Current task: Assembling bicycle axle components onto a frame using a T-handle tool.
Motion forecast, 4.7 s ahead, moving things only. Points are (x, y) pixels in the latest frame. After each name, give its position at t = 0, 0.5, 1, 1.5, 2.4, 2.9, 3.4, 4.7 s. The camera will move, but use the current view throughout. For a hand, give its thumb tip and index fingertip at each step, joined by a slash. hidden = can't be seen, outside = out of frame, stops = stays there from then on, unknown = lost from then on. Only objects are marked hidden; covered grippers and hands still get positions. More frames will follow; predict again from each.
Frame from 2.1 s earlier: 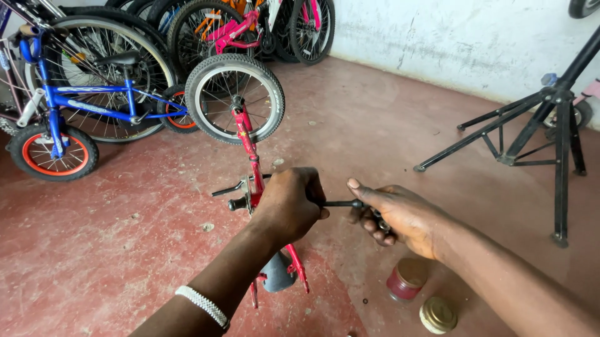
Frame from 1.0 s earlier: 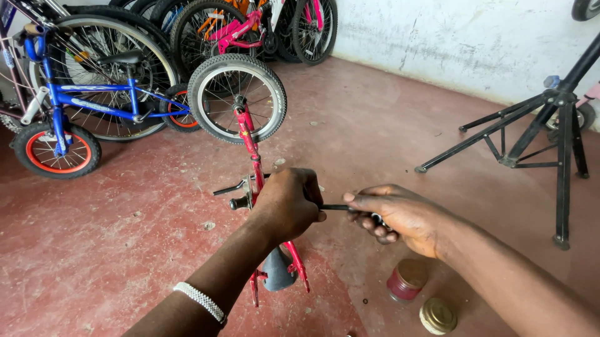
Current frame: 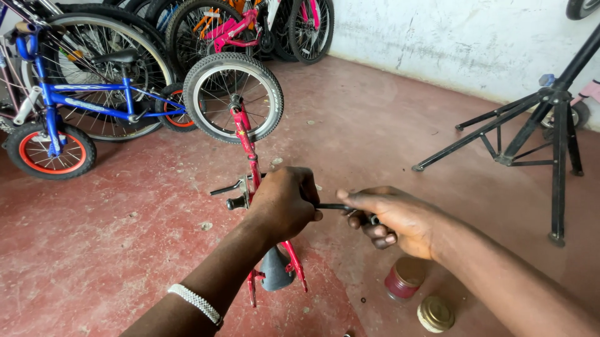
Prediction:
left hand: (318, 219)/(314, 208) (322, 221)/(315, 207) (324, 219)/(319, 207) (321, 212)/(327, 217) (320, 215)/(329, 209) (322, 217)/(324, 205) (318, 219)/(321, 215) (315, 225)/(320, 220)
right hand: (343, 194)/(346, 214) (341, 197)/(349, 212) (346, 186)/(352, 215) (346, 194)/(351, 216) (347, 192)/(353, 218) (351, 191)/(353, 214) (350, 195)/(352, 219) (343, 203)/(351, 229)

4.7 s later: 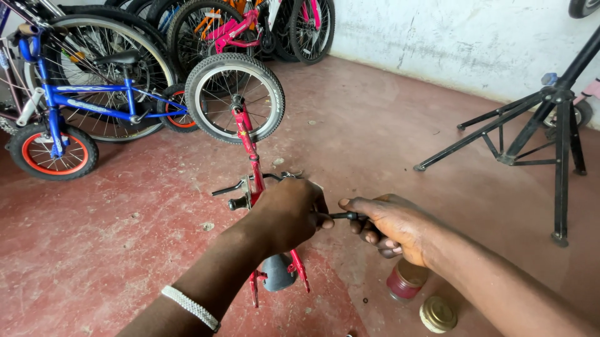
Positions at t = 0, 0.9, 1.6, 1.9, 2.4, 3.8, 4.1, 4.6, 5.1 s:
black threaded axle with cone: (337, 216) (320, 200) (317, 201) (317, 200) (317, 201) (321, 200) (328, 201) (325, 199) (324, 197)
handful of metal nuts and washers: (371, 227) (375, 232) (375, 220) (380, 218) (379, 219) (388, 227) (394, 229) (396, 229) (390, 225)
left hand: (316, 225)/(322, 220) (297, 209)/(300, 201) (296, 209)/(299, 201) (294, 208)/(298, 201) (296, 209)/(296, 200) (308, 213)/(303, 200) (314, 207)/(315, 209) (306, 206)/(314, 206) (303, 204)/(313, 205)
right hand: (344, 204)/(352, 229) (368, 221)/(348, 217) (356, 204)/(343, 201) (357, 206)/(346, 195) (357, 209)/(347, 197) (353, 188)/(357, 210) (366, 176)/(364, 213) (373, 178)/(364, 211) (367, 175)/(361, 195)

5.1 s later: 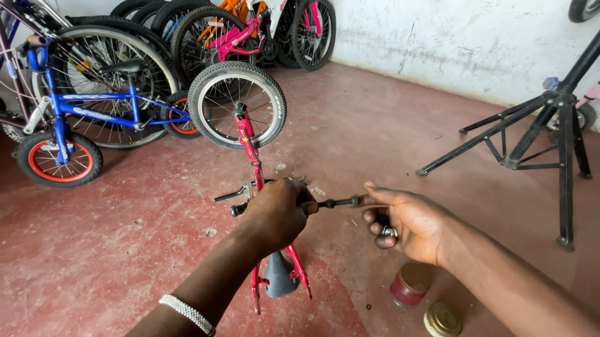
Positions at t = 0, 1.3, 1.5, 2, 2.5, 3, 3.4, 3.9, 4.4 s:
black threaded axle with cone: (323, 204) (327, 220) (331, 223) (332, 221) (329, 211) (328, 206) (329, 205) (330, 207) (337, 210)
small metal lock nut: (355, 201) (358, 215) (359, 218) (360, 214) (357, 208) (356, 205) (357, 204) hidden hidden
left hand: (303, 211)/(313, 212) (315, 230)/(318, 223) (320, 230)/(322, 239) (322, 230)/(321, 232) (310, 224)/(316, 218) (312, 217)/(320, 211) (319, 215)/(323, 209) (319, 217)/(322, 212) (331, 218)/(334, 220)
right hand: (365, 182)/(360, 201) (355, 202)/(357, 225) (358, 206)/(358, 228) (357, 201)/(365, 225) (354, 190)/(355, 207) (350, 191)/(353, 206) (348, 185)/(354, 209) (350, 196)/(354, 209) (356, 197)/(358, 210)

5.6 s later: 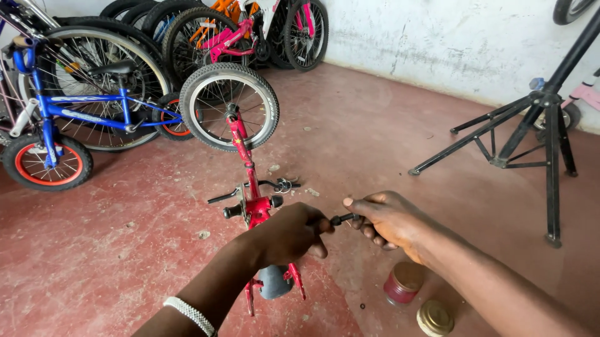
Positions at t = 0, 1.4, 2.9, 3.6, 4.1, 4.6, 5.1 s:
left hand: (321, 232)/(328, 237) (329, 241)/(334, 228) (332, 249)/(324, 230) (329, 243)/(325, 219) (321, 241)/(320, 223) (327, 219)/(330, 226) (330, 223)/(329, 225)
right hand: (347, 200)/(355, 225) (354, 200)/(361, 220) (352, 204)/(363, 228) (349, 199)/(363, 225) (352, 200)/(363, 224) (350, 203)/(348, 208) (344, 203)/(350, 219)

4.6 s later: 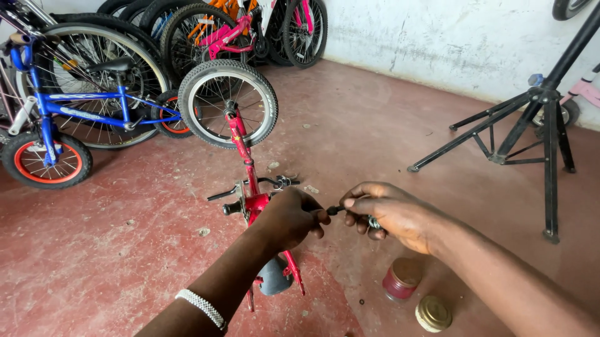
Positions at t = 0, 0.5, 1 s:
right hand: (345, 200)/(344, 205) (339, 201)/(346, 217) (342, 198)/(347, 220)

